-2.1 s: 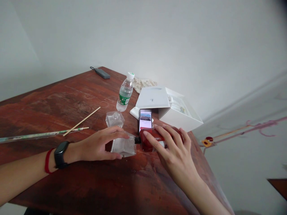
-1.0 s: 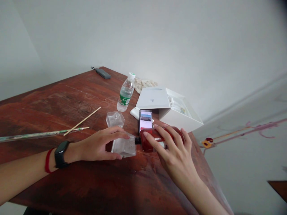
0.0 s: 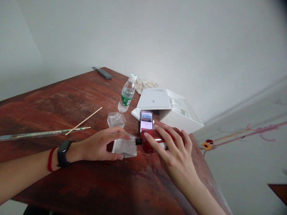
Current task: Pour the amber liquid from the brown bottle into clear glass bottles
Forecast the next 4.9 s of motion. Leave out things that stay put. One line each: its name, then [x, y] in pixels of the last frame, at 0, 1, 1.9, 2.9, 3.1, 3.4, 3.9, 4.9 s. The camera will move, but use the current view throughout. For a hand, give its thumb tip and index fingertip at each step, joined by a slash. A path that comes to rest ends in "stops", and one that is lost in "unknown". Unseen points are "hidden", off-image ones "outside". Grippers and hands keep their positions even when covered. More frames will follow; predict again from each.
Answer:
brown bottle: [157, 140] [157, 140] [155, 139] [153, 139] [152, 139] [150, 138] [151, 137] [149, 136]

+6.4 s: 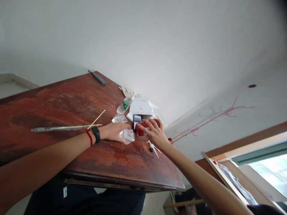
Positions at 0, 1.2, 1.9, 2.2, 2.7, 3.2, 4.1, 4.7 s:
brown bottle: [143, 128] [142, 129] [142, 133] [145, 132] [145, 135] [141, 134] stops
right hand: [146, 131]/[138, 126] [147, 131]/[137, 126] [141, 139]/[144, 125] [142, 133]/[148, 125] [140, 138]/[147, 129] [135, 140]/[143, 128] [136, 140]/[143, 125] [136, 141]/[143, 125]

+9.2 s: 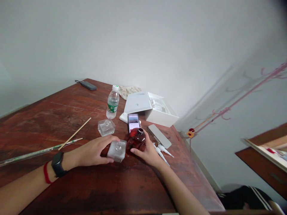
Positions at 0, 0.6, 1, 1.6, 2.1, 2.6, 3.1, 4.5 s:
brown bottle: [136, 141] [137, 140] [136, 140] [137, 140] [135, 140] [135, 140] [136, 138] [131, 135]
left hand: [112, 162]/[119, 142] [112, 161]/[119, 143] [113, 161]/[119, 143] [112, 161]/[119, 143] [111, 159]/[118, 141] [110, 159]/[117, 140] [111, 162]/[118, 137] [116, 164]/[117, 136]

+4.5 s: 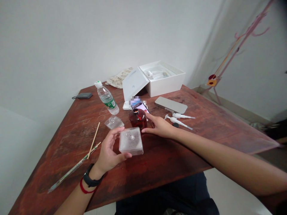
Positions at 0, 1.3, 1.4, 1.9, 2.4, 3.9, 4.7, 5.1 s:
brown bottle: [139, 121] [129, 124] [129, 124] [129, 124] [129, 124] [129, 126] [128, 127] [127, 130]
clear square glass bottle: [131, 142] [135, 145] [134, 144] [138, 147] [141, 140] stops
left hand: [131, 155]/[123, 129] [136, 160]/[128, 135] [136, 162]/[126, 135] [141, 168]/[131, 136] [118, 141]/[121, 137] [126, 138]/[121, 126] [126, 137]/[122, 124] [127, 138]/[121, 123]
right hand: [141, 132]/[139, 112] [151, 151]/[136, 131] [153, 165]/[136, 130] [146, 167]/[138, 135] [149, 156]/[141, 130] [150, 151]/[142, 127] [151, 151]/[141, 126] [152, 154]/[141, 129]

